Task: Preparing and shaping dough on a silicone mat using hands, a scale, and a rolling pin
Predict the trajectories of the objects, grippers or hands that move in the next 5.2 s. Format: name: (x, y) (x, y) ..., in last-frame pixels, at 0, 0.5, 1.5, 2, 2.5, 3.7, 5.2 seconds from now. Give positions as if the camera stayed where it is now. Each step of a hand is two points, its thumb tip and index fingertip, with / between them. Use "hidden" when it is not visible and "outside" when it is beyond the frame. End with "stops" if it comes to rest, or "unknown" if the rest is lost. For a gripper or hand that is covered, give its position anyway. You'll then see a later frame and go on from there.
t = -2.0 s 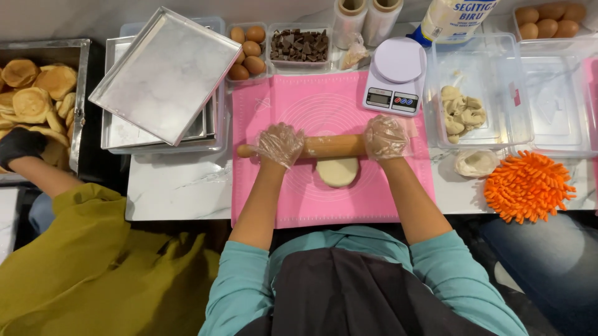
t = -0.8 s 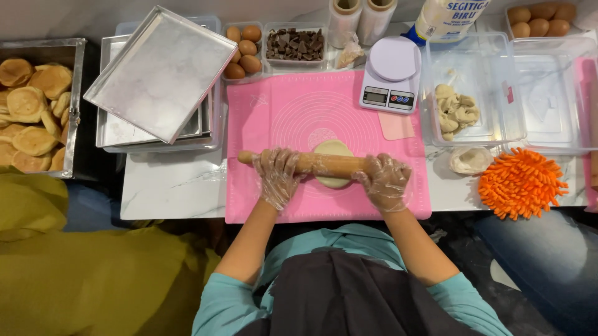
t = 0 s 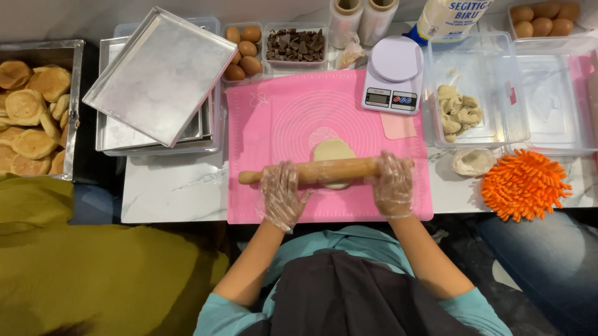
wooden rolling pin: (326, 171) (317, 153) (274, 145) (317, 166) (318, 181) (319, 184) (285, 140)
large dough piece: (334, 163) (334, 163) (333, 181) (335, 177) (335, 177) (335, 177) (324, 168)
left hand: (312, 189)/(293, 167) (306, 175)/(289, 159) (276, 161)/(252, 155) (301, 187)/(286, 167) (311, 195)/(293, 170) (311, 196)/(298, 174) (278, 164)/(262, 156)
right hand: (369, 172)/(378, 156) (390, 137)/(394, 133) (319, 212)/(316, 174) (366, 141)/(369, 131) (360, 183)/(364, 164) (365, 189)/(370, 170) (324, 171)/(318, 158)

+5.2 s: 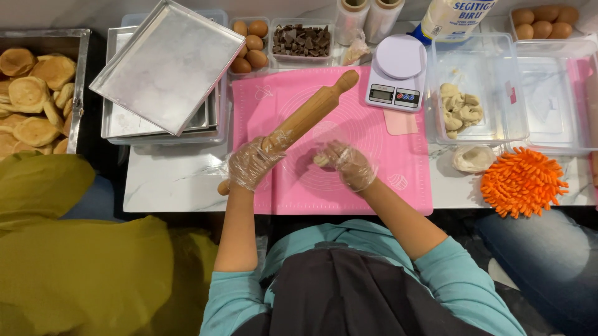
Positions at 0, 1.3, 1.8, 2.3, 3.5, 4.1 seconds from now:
wooden rolling pin: (292, 130) (321, 160) (323, 153) (324, 160) (266, 137) (255, 131)
large dough piece: (329, 160) hidden (341, 160) (341, 160) (329, 163) (334, 132)
left hand: (284, 153)/(268, 145) (288, 173)/(293, 159) (270, 150)/(285, 153) (313, 163)/(300, 157) (270, 146)/(250, 144) (262, 141)/(241, 139)
right hand: (328, 163)/(323, 150) (397, 147)/(401, 146) (404, 139)/(396, 144) (399, 149)/(402, 152) (325, 178)/(326, 153) (336, 135)/(339, 123)

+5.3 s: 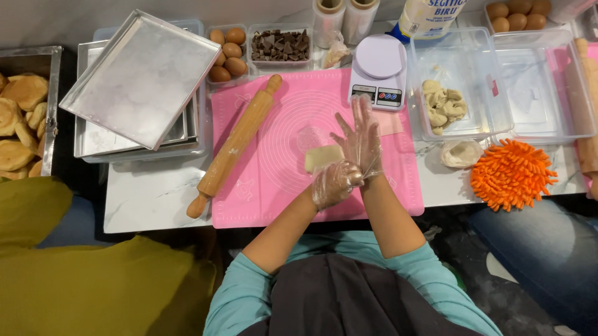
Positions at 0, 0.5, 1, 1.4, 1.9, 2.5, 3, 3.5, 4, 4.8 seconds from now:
large dough piece: (323, 158) (341, 157) (340, 157) hidden hidden hidden (346, 154) (340, 155) (330, 158) (323, 157)
pink dough scraper: (389, 123) (389, 123) (383, 121) (392, 139) (397, 136) (397, 136) (397, 136) (397, 136) (397, 136) (384, 142)
left hand: (359, 181)/(360, 183) (354, 177)/(340, 143) (353, 162)/(351, 149) (353, 164)/(349, 156) (356, 160)/(353, 160) (354, 160)/(353, 157) (357, 164)/(353, 141) (354, 171)/(345, 140) (327, 176)/(326, 143) (312, 163)/(289, 127)
right hand: (373, 124)/(363, 99) (370, 131)/(403, 108) (375, 123)/(397, 122) (388, 146)/(412, 133) (336, 103)/(339, 88) (336, 101)/(331, 91) (366, 121)/(375, 100) (364, 116)/(374, 99) (380, 155)/(417, 136) (382, 150)/(395, 141)

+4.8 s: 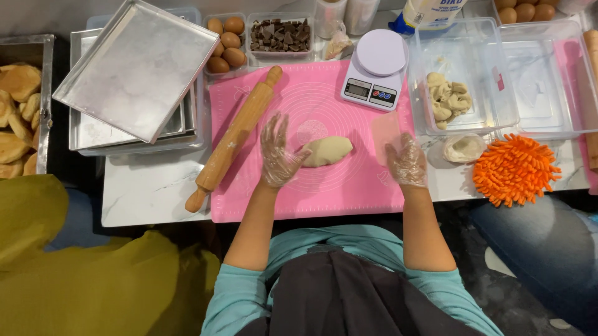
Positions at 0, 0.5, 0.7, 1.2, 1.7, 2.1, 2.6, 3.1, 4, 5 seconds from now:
pink dough scraper: (387, 136) (353, 137) (340, 142) (333, 142) (329, 145) (376, 135) (389, 149) stops
left hand: (313, 158)/(291, 120) (325, 173)/(319, 138) (320, 175)/(314, 142) (329, 167)/(321, 143) (334, 167)/(325, 145) (335, 170)/(322, 138) (325, 163)/(322, 133) (327, 164)/(324, 130) (330, 165)/(325, 138) (328, 160)/(320, 138)
right hand: (385, 144)/(398, 135) (356, 146)/(366, 131) (345, 154)/(352, 141) (338, 157)/(344, 142) (329, 149)/(335, 134) (367, 133)/(392, 127) (359, 119)/(398, 89) (375, 115)/(396, 87) (333, 153)/(331, 133) (332, 151)/(332, 147)

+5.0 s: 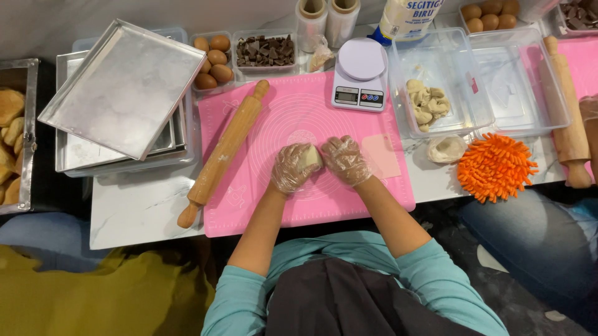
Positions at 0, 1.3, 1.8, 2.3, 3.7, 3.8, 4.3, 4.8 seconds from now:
large dough piece: (308, 158) (310, 155) (309, 156) (310, 157) (281, 146) (281, 148) stops
small dough piece: (333, 153) (393, 53) (366, 56) (366, 56) (341, 107) (333, 142) (334, 147) (328, 157)
pink dough scraper: (381, 156) (381, 156) (381, 156) (381, 156) (381, 156) (381, 156) (375, 151) (365, 147)
left hand: (319, 167)/(310, 145) (318, 167)/(310, 142) (319, 167)/(309, 143) (321, 171)/(313, 140) (295, 146)/(282, 129) (293, 147)/(282, 131) (346, 158)/(331, 135) (328, 170)/(326, 147)
right hand: (323, 158)/(322, 154) (386, 55)/(396, 45) (382, 33)/(398, 15) (357, 153)/(374, 135) (341, 118)/(336, 95) (335, 150)/(325, 124) (357, 169)/(393, 139) (360, 154)/(375, 140)

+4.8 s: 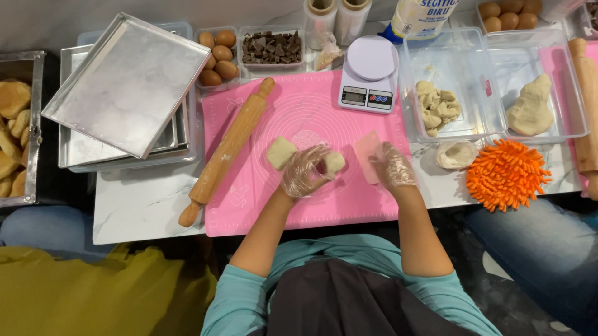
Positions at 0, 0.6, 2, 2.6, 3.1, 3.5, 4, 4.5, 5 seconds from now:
small dough piece: (333, 162) (331, 164) (351, 132) (376, 62) (376, 62) (376, 62) (376, 62) (376, 62) (333, 85)
pink dough scraper: (370, 156) (338, 155) (386, 162) stops
left hand: (332, 176)/(331, 152) (338, 178)/(335, 161) (329, 175)/(305, 140) (300, 156)/(285, 139) (294, 149)/(287, 143) (341, 176)/(335, 164) (367, 188)/(371, 192) (297, 151)/(289, 143) (301, 155)/(285, 132)
right hand: (366, 161)/(381, 146) (347, 166)/(356, 150) (348, 129)/(355, 116) (382, 44)/(398, 23) (383, 149)/(388, 148) (377, 140)/(400, 130) (373, 140)/(411, 128) (372, 64)/(385, 43) (327, 95)/(329, 75)

